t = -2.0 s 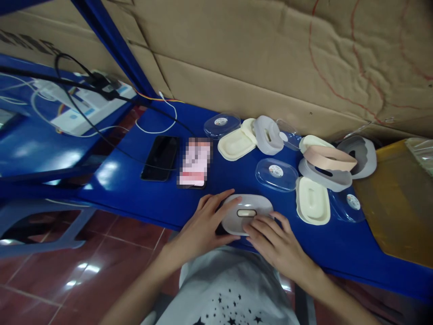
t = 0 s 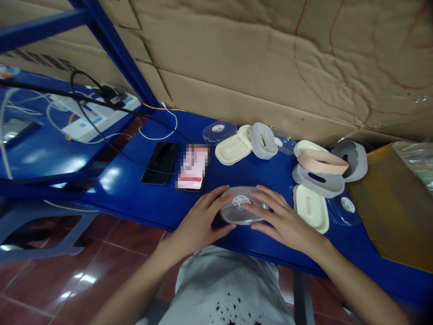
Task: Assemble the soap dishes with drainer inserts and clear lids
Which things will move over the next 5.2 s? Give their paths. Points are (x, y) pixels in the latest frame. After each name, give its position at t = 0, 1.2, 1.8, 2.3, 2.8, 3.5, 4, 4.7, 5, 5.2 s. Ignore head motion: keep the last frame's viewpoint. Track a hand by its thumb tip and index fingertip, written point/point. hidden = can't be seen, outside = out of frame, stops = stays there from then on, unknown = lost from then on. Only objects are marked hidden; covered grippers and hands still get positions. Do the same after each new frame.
gray drainer insert: (244, 208) (259, 179) (216, 117) (191, 120) (197, 123) stops
clear lid with sticker: (243, 203) (261, 175) (215, 112) (190, 115) (196, 118) stops
left hand: (231, 222)/(236, 193) (249, 190)/(262, 162) (215, 136)/(204, 101) (188, 133)/(182, 104) (196, 138)/(192, 112) (194, 137)/(188, 113) (196, 140)/(187, 115) (196, 136)/(186, 113) (192, 132)/(184, 114) (199, 138)/(188, 112)
right hand: (254, 223)/(243, 204) (274, 200)/(269, 179) (276, 201)/(274, 181) (271, 199)/(264, 184) (256, 161)/(255, 143) (267, 168)/(262, 154) stops

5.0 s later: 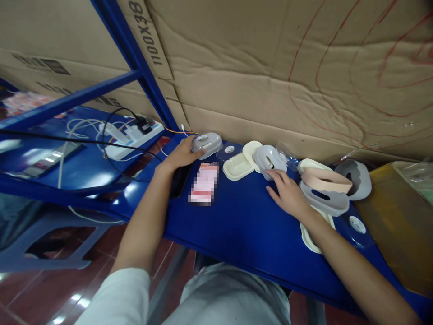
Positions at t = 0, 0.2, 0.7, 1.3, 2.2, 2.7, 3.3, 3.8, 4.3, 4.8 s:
gray drainer insert: (207, 145) (208, 145) (209, 144) (209, 145) (267, 180) (266, 183) (205, 139) (208, 144) (209, 144) (206, 146)
clear lid with sticker: (206, 143) (207, 142) (208, 141) (208, 142) (266, 173) (264, 176) (205, 136) (207, 141) (208, 141) (205, 143)
left hand: (204, 152)/(198, 137) (210, 157)/(202, 135) (209, 155)/(204, 135) (209, 157)/(204, 135) (258, 195)/(264, 163) (261, 205)/(266, 167) (208, 148)/(197, 131) (210, 158)/(200, 136) (212, 154)/(207, 140) (243, 181)/(245, 172)
right hand: (269, 186)/(265, 171) (269, 186)/(265, 171) (269, 186)/(265, 171) (269, 186)/(264, 171) (275, 187)/(281, 155) (280, 186)/(271, 170) (271, 186)/(271, 162) (268, 188)/(263, 170) (268, 187)/(267, 174) (276, 183)/(275, 174)

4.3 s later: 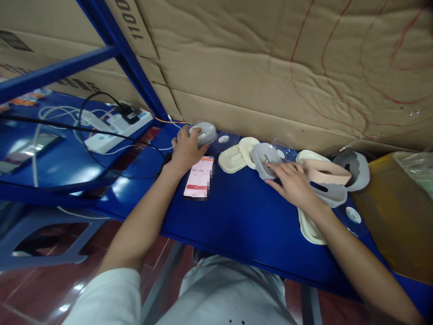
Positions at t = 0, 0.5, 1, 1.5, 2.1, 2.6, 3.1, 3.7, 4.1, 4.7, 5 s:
cream soap dish base: (233, 160) (232, 159) (254, 198) (242, 192) (256, 199) (257, 200) (251, 202) hidden hidden hidden hidden
gray drainer insert: (267, 161) (274, 160) (276, 160) (262, 178) (257, 198) (257, 200) (253, 202) (265, 198) (269, 202) (268, 203) (264, 202)
clear lid with sticker: (284, 153) (284, 153) (284, 153) (284, 153) (284, 153) (284, 153) (279, 154) (277, 203) (274, 203) (270, 200) (264, 198)
left hand: (207, 146)/(201, 130) (240, 174)/(242, 165) (240, 217)/(247, 213) (232, 203)/(245, 177) (237, 209)/(262, 181) (242, 213)/(262, 184) (239, 215)/(258, 181) (252, 214)/(266, 175) (254, 223)/(271, 182) (255, 217)/(268, 185) (252, 216)/(267, 182)
right hand: (266, 180)/(265, 166) (274, 176)/(273, 166) (273, 176)/(277, 171) (274, 201)/(274, 193) (267, 226)/(258, 215) (266, 228)/(254, 216) (283, 164)/(279, 162) (293, 193)/(282, 185) (291, 192)/(282, 188) (275, 209)/(272, 193) (267, 219)/(263, 197)

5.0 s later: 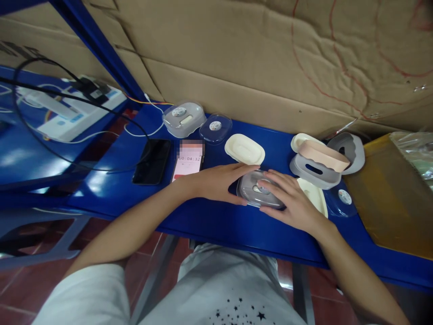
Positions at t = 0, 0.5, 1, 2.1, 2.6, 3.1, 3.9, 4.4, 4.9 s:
gray drainer insert: (260, 190) (258, 191) (255, 191) (255, 189) (243, 191) (244, 188) (240, 167) (249, 137) (249, 134)
clear lid with sticker: (260, 187) (260, 187) (257, 187) (257, 185) (242, 187) (242, 184) (240, 163) (249, 133) (250, 130)
cream soap dish base: (245, 150) (245, 150) (245, 150) (245, 150) (244, 151) (267, 167) (275, 161) (272, 172) (258, 181)
left hand: (246, 204)/(262, 169) (241, 204)/(263, 173) (239, 200)/(262, 172) (243, 201)/(261, 168) (223, 199)/(245, 169) (223, 200)/(245, 171) (225, 178)/(238, 148) (239, 152)/(240, 121) (229, 143)/(227, 118)
right hand: (262, 207)/(257, 185) (256, 208)/(251, 183) (252, 207)/(248, 182) (255, 206)/(247, 184) (274, 174)/(258, 166) (278, 188)/(276, 173) (281, 181)/(276, 174) (281, 189)/(277, 186) (273, 197)/(264, 198)

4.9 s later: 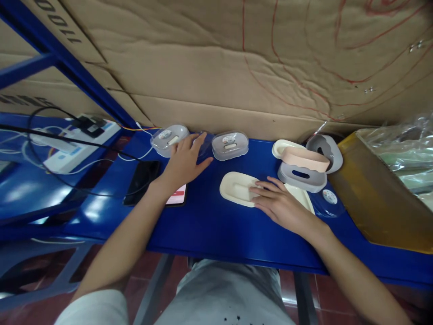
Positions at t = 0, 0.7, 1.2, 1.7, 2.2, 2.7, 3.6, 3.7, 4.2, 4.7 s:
gray drainer insert: (302, 177) (284, 175) (250, 193) (243, 193) (245, 192) (243, 193) (239, 195) (239, 195) stops
clear lid with sticker: (202, 144) (202, 144) (202, 144) (202, 144) (198, 144) (202, 145) (240, 190) stops
left hand: (211, 157)/(207, 135) (234, 207)/(246, 177) (239, 210)/(250, 174) (232, 211)/(244, 176) (205, 162)/(199, 145) (207, 155)/(199, 142) (226, 205)/(239, 186) (227, 208)/(240, 187) (221, 208)/(237, 190) (224, 205)/(235, 188)
right hand: (257, 204)/(250, 206) (280, 184)/(273, 177) (247, 210)/(229, 204) (246, 213)/(234, 203) (255, 208)/(248, 181) (252, 210)/(246, 181) (252, 210)/(244, 183) (252, 209)/(243, 185) (252, 208)/(237, 191) (253, 205)/(235, 191)

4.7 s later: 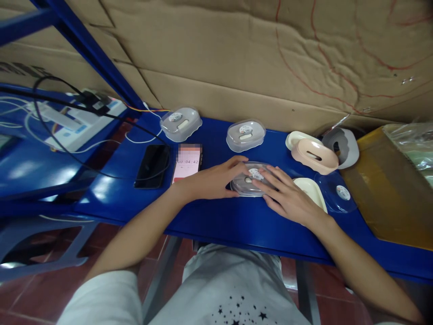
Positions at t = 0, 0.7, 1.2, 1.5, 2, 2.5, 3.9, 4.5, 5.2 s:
gray drainer insert: (246, 136) (246, 136) (227, 129) (212, 125) stops
clear lid with sticker: (246, 133) (246, 133) (227, 124) (212, 121) stops
gray drainer insert: (252, 181) (264, 164) (255, 143) (239, 140) (236, 141) stops
clear lid with sticker: (254, 177) (264, 160) (254, 139) (238, 136) (235, 137) stops
pink drainer insert: (315, 155) (315, 155) (315, 155) (315, 154) (268, 172) (260, 171) (271, 184) (265, 175) (261, 176)
cream soap dish base: (310, 197) (310, 197) (310, 197) (310, 197) (310, 197) (301, 211) (272, 187) (265, 177) (263, 178)
clear lid with sticker: (338, 193) (338, 193) (338, 193) (338, 193) (338, 193) (338, 193) (338, 193) (335, 191) (303, 175)
left hand: (236, 193)/(250, 177) (259, 176)/(259, 161) (251, 156)/(249, 143) (235, 151)/(231, 138) (258, 193)/(269, 168) (248, 187)/(253, 176) (261, 201)/(271, 177) (256, 190)/(265, 168) (251, 190)/(259, 165)
right hand: (266, 195)/(251, 180) (276, 183)/(271, 160) (290, 177)/(286, 152) (309, 166)/(306, 155) (271, 190)/(263, 178) (285, 194)/(289, 172) (281, 199)/(274, 173) (323, 184)/(334, 164) (300, 189)/(302, 162)

